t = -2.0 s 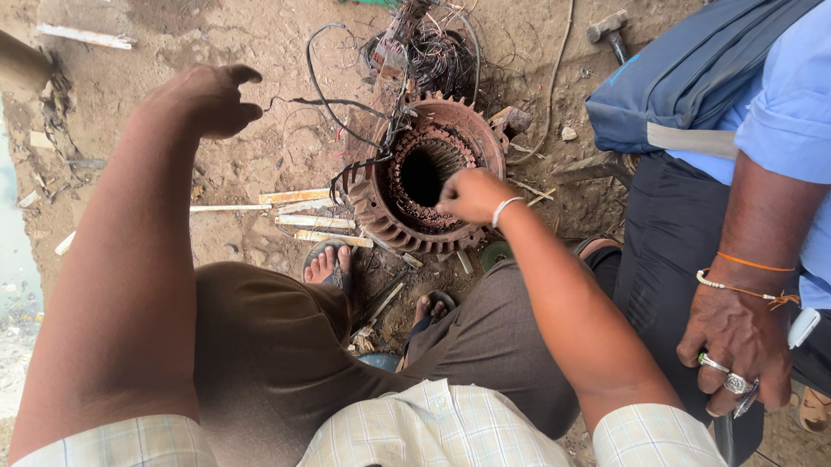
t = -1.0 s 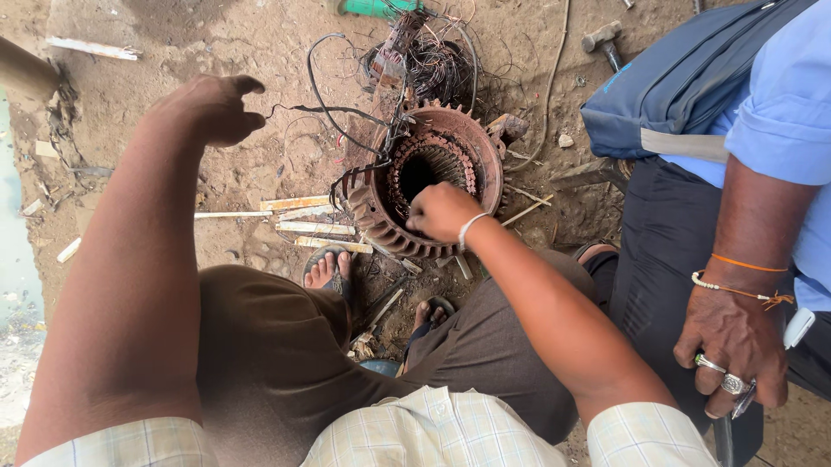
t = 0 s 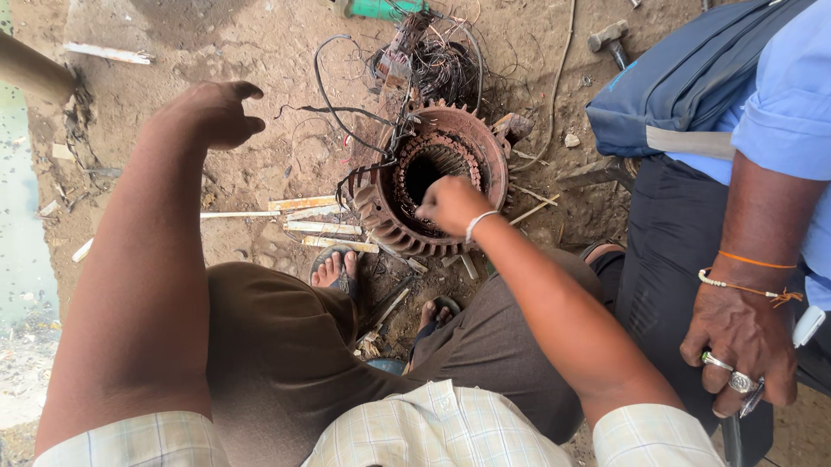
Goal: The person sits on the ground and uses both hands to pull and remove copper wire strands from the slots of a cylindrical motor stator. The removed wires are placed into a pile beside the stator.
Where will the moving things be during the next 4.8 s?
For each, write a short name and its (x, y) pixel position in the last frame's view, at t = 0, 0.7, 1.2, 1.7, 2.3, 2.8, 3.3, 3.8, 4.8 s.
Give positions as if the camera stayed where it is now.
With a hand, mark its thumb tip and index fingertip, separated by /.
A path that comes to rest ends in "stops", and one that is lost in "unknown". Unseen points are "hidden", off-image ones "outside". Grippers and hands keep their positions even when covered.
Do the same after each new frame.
left hand: (264, 124)/(259, 91) (268, 127)/(255, 111) unknown
right hand: (419, 215)/(429, 213) (461, 218)/(472, 213) (426, 218)/(432, 211) (456, 221)/(469, 216) (437, 221)/(444, 214) (451, 219)/(456, 215) (441, 214)/(441, 213) (468, 222)/(465, 217) (455, 225)/(458, 218)

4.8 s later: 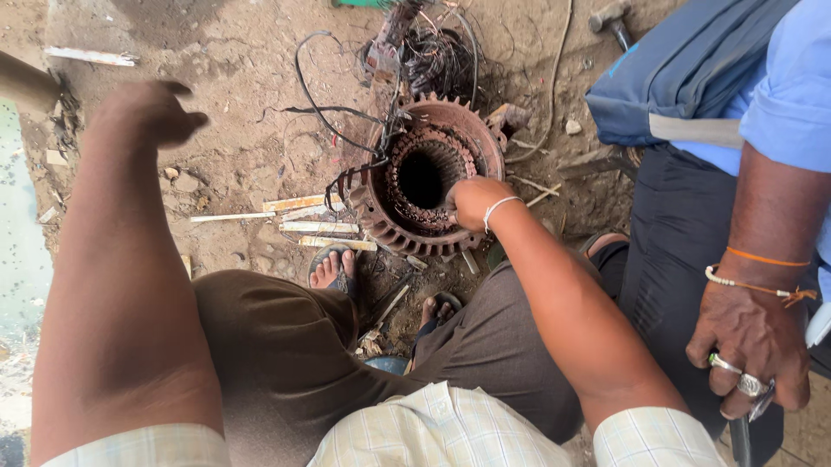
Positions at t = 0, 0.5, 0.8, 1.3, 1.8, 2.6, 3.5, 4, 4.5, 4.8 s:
left hand: (202, 100)/(174, 65) (210, 118)/(185, 102) (219, 100)/(198, 69) (213, 121)/(191, 90) (214, 118)/(193, 87) unknown
right hand: (453, 220)/(456, 213) (419, 214)/(426, 212) (430, 209)/(425, 202) (430, 214)/(441, 211) (448, 219)/(464, 215) (433, 210)/(443, 202) (459, 240)/(437, 230) (454, 247)/(425, 230) (439, 242)/(412, 227) (425, 240)/(404, 220)

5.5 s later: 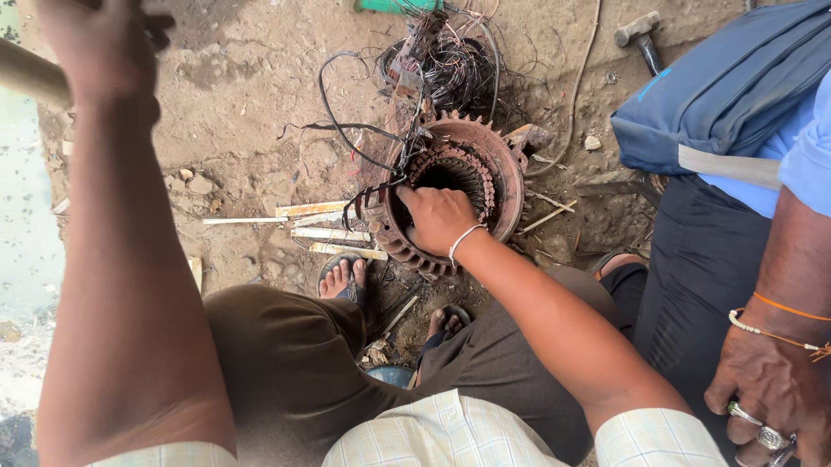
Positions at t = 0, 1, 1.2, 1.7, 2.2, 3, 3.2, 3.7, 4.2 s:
short bent copper wire strand: hidden hidden hidden hidden hidden (444, 200) (464, 227) (466, 256) hidden
left hand: outside (215, 66)/(194, 33) (214, 69)/(198, 37) (214, 77)/(197, 45) (222, 74)/(204, 48) (199, 73)/(186, 47) (225, 82)/(216, 54) (244, 111)/(236, 85) (256, 111)/(249, 86)
right hand: (416, 225)/(404, 189) (417, 216)/(406, 196) (416, 214)/(405, 203) (414, 225)/(407, 193) (411, 215)/(412, 206) (465, 195)/(466, 194) (479, 224)/(477, 218) (478, 258)/(483, 254) (462, 264)/(463, 264)

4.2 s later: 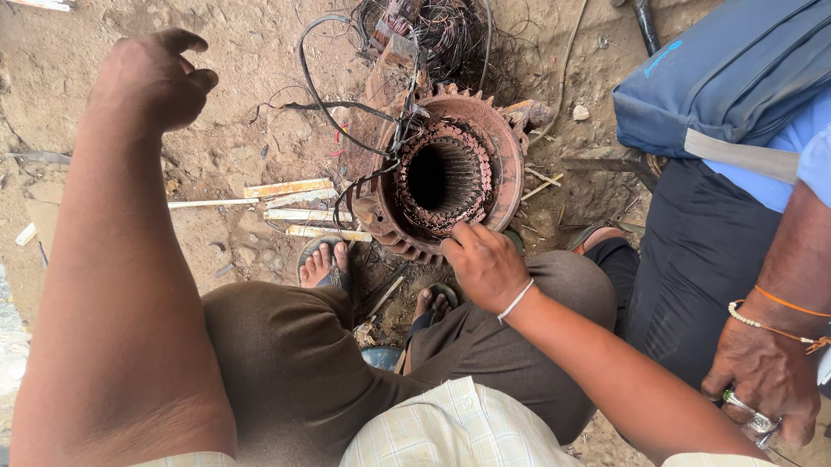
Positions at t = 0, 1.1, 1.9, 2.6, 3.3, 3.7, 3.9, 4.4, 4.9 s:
left hand: (215, 79)/(202, 46) (211, 84)/(196, 52) (206, 82)/(190, 52) (202, 88)/(183, 58) (181, 59)/(166, 24) (398, 72)/(414, 73) (425, 177)/(411, 177) (380, 233)/(375, 201) (369, 232)/(382, 201)
right hand: (458, 252)/(458, 253) (445, 240)/(445, 239) (421, 231)/(427, 228) (412, 214)/(417, 214) (411, 215)/(415, 212) (400, 218)/(408, 219) stops

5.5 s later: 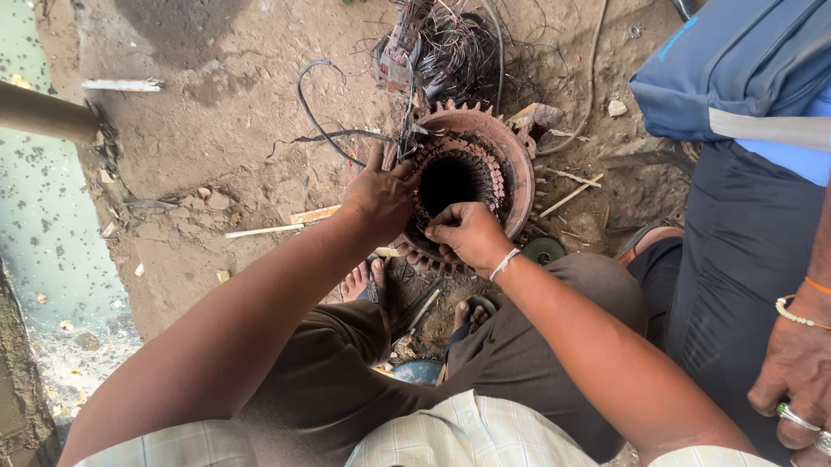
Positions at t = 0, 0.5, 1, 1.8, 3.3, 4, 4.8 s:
short bent copper wire strand: hidden (438, 216) (463, 163) (513, 124) (442, 202) (453, 208) (510, 176)
left hand: (400, 226)/(406, 212) (408, 201)/(389, 217) (415, 208)/(421, 219) outside (412, 181)/(413, 181) (439, 207)/(419, 210) (450, 215)/(443, 220)
right hand: (429, 231)/(433, 230) (442, 219)/(447, 218) (481, 174)/(485, 174) (523, 125)/(528, 125) (462, 199)/(462, 197) (464, 208)/(465, 203) (520, 181)/(527, 176)

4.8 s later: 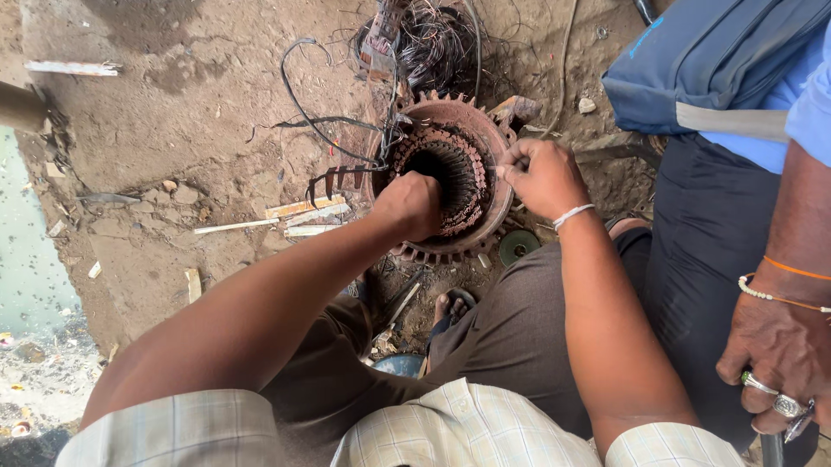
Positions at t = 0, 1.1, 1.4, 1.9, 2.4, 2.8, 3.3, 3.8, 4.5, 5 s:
short bent copper wire strand: (491, 167) hidden hidden hidden (456, 136) (416, 146) (414, 148) (404, 167) (400, 172) (410, 178)
left hand: (432, 207)/(425, 212) (422, 54)/(415, 55) (402, 45)/(403, 50) (370, 47)/(372, 45) (346, 50)/(348, 48) (339, 56)/(342, 58) (347, 51)/(347, 54) (344, 57)/(345, 59) (338, 60)/(341, 64) (352, 97)/(361, 105)
right hand: (500, 172)/(507, 167) (487, 208)/(482, 198) (526, 182)/(532, 178) (515, 171)/(513, 167) (468, 139)/(471, 133) (425, 148)/(427, 144) (422, 148)/(426, 146) (413, 166)/(417, 164) (410, 176)/(415, 174) (423, 188)/(427, 186)

